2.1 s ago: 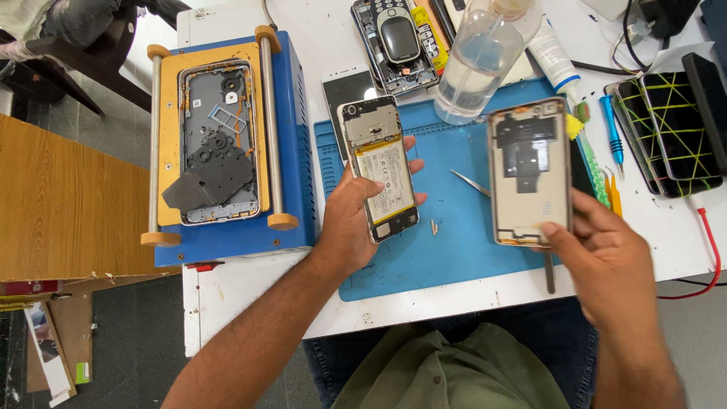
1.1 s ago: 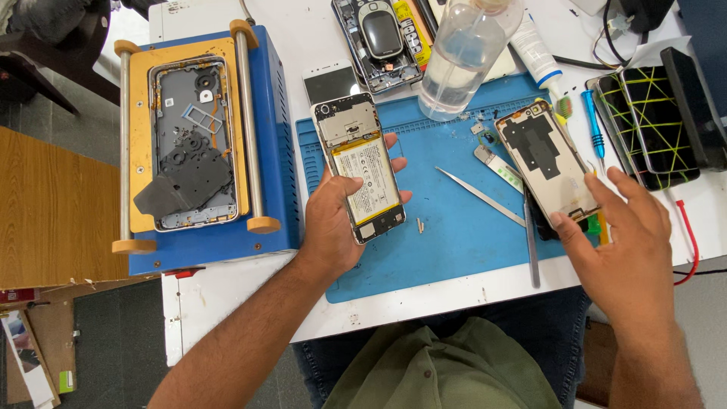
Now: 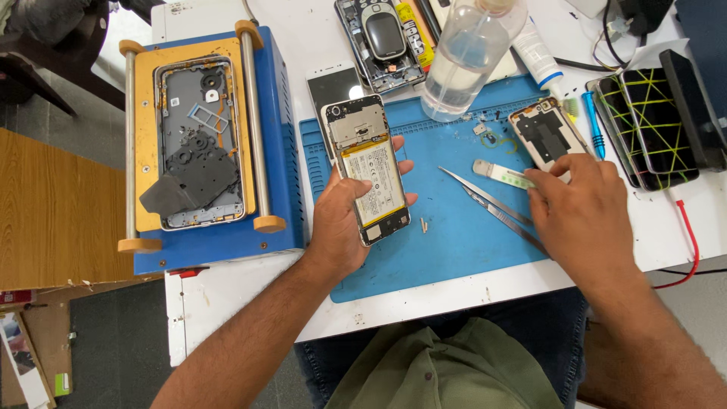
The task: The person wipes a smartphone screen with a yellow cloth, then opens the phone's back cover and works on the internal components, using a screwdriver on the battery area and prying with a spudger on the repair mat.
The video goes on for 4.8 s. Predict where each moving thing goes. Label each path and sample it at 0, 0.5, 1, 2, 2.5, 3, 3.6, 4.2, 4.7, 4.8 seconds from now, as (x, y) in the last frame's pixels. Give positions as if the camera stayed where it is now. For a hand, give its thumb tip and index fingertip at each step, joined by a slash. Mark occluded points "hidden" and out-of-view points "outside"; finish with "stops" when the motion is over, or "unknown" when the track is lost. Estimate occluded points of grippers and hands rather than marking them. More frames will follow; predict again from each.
beige phone back cover: (558, 153) (558, 153) (563, 154) (576, 161) (578, 163) (573, 162) (549, 171) stops
flat metal spudger: (509, 223) (509, 223) (509, 223) (509, 223) (509, 223) (509, 223) (500, 217) (495, 217) (492, 213) (490, 215)
pry blade with green and white label: (505, 176) (511, 186) (513, 187) (504, 185) (487, 186) (491, 189) (484, 186) (477, 184) (481, 185) (490, 188)
green precision screwdriver: hidden hidden (539, 164) (530, 160) (511, 170) (509, 170) (508, 171) (480, 183) (491, 176) (497, 184)
left hand: (366, 184)/(377, 131) (369, 185)/(380, 132) (370, 185)/(382, 134) (371, 190)/(384, 138) stops
right hand: (533, 193)/(531, 172) (532, 201)/(533, 183) (552, 202)/(549, 181) (544, 204)/(555, 198) (506, 220)/(526, 202) (558, 203)/(614, 141) (510, 220)/(523, 192) (508, 218)/(503, 196) (497, 224)/(505, 197) (496, 231)/(506, 202)

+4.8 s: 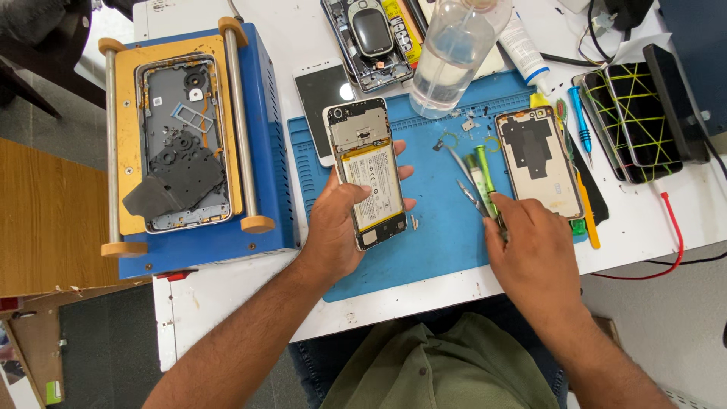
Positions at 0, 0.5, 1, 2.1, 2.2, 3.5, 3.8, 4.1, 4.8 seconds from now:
opened smartphone with exposed battery: (366, 173) (373, 173) (398, 195) (343, 160) (343, 160) (404, 186) (419, 214) (418, 225) (416, 226)
flat metal spudger: (480, 209) (488, 196) (493, 206) stops
metal tweezers: (473, 185) (484, 171) stops
pry blade with green and white label: (480, 183) (491, 168) stops
green precision screwdriver: (487, 178) (500, 163) stops
left hand: (364, 189)/(379, 136) (349, 166)/(398, 134) (389, 200)/(422, 159) (339, 163)/(347, 121) (340, 164)/(348, 120) (388, 204)/(408, 180) (365, 182)/(335, 117) (405, 267)/(404, 196) (401, 273)/(392, 194)
right hand: (487, 225)/(496, 196) (486, 203)/(501, 167) (467, 208)/(473, 184) (416, 229)/(424, 229) (419, 228)/(429, 231) (405, 252)/(439, 171) (451, 258)/(433, 195) (454, 260)/(424, 205) (590, 140)/(594, 134)

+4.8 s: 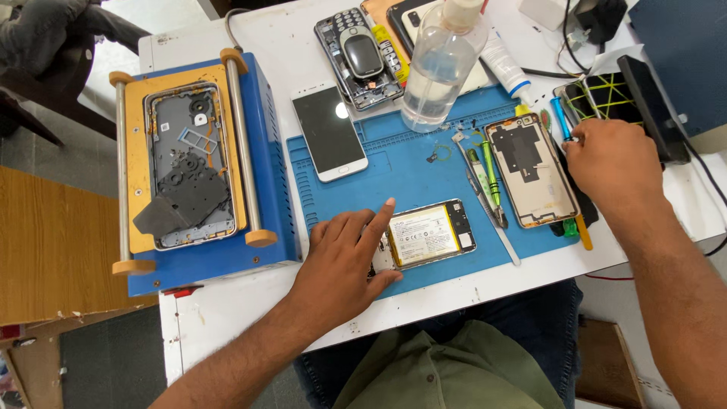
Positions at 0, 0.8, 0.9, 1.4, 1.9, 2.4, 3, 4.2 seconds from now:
blue precision screwdriver: (563, 125) (494, 216) (447, 212) (416, 197) (389, 202) (381, 208) stops
left hand: (400, 281)/(388, 204) (395, 281)/(380, 198) (397, 280)/(379, 194) (391, 281)/(362, 215) (391, 282)/(370, 216) (387, 284)/(370, 225) (387, 281)/(370, 226) (387, 279)/(365, 215)
right hand: (575, 146)/(579, 141) (489, 222)/(484, 203) (446, 222)/(474, 163) (411, 210)/(429, 172) (386, 223)/(384, 178) (377, 220)/(359, 191) (387, 218)/(369, 188) (381, 212)/(364, 189)

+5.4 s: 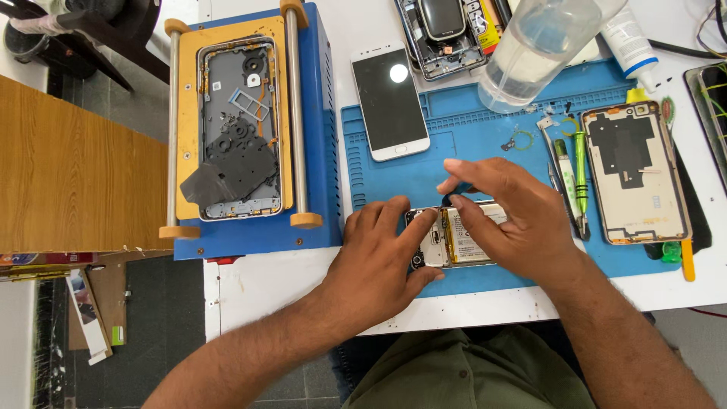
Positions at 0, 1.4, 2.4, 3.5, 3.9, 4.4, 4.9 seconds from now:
opened smartphone with exposed battery: (468, 234) (468, 234) (468, 234) (468, 234) (486, 227) (484, 215) (482, 214)
blue precision screwdriver: (456, 191) (506, 246) (466, 262) (462, 257) (471, 244) (482, 237) (484, 240)
left hand: (436, 277)/(430, 212) (436, 277)/(422, 202) (435, 277)/(422, 204) (428, 270)/(427, 200) (435, 264)/(418, 198) (442, 263)/(420, 194) (436, 268)/(416, 191)
right hand: (451, 204)/(446, 157) (488, 256)/(537, 216) (459, 284)/(478, 249) (468, 269)/(461, 242) (466, 261)/(464, 219) (480, 246)/(478, 209) (480, 252)/(481, 217)

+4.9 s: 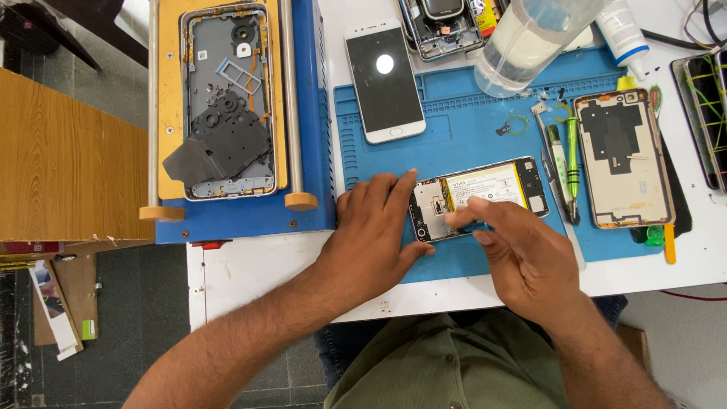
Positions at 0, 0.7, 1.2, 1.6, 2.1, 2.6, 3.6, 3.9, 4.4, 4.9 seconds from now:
blue precision screwdriver: (477, 225) (481, 222) (660, 164) (531, 205) (459, 207) (433, 212) (424, 201) (426, 200) (430, 197) (435, 196)
left hand: (427, 254)/(408, 177) (429, 252)/(410, 182) (430, 251)/(408, 183) (423, 251)/(402, 180) (425, 248)/(405, 183) (420, 254)/(396, 193) (415, 251)/(397, 191) (412, 254)/(398, 197) (409, 260)/(404, 224) (411, 259)/(402, 225)
right hand: (473, 236)/(476, 201) (469, 237)/(492, 191) (613, 175)/(621, 162) (504, 216)/(610, 163) (445, 221)/(477, 180) (416, 230)/(425, 189) (418, 220)/(426, 172) (427, 218)/(424, 177) (430, 209)/(433, 159) (432, 220)/(442, 162)

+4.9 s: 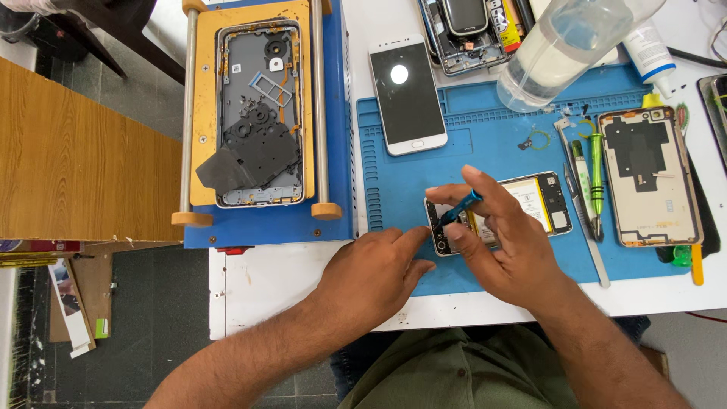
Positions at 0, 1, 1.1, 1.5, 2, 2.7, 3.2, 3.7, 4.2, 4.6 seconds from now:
blue precision screwdriver: (457, 209) (467, 203) (467, 204) (437, 207) (441, 206) (447, 204) (450, 201) (451, 199) (469, 184) (468, 181)
left hand: (430, 272)/(421, 237) (432, 272)/(414, 208) (439, 273)/(415, 205) stops
right hand: (453, 233)/(465, 177) (450, 223)/(486, 161) (450, 222)/(484, 163) (434, 227)/(436, 188) (435, 227)/(423, 181) (447, 217)/(442, 170) (449, 216)/(450, 166) (448, 219)/(458, 165) (450, 210)/(512, 135) (451, 197)/(484, 151)

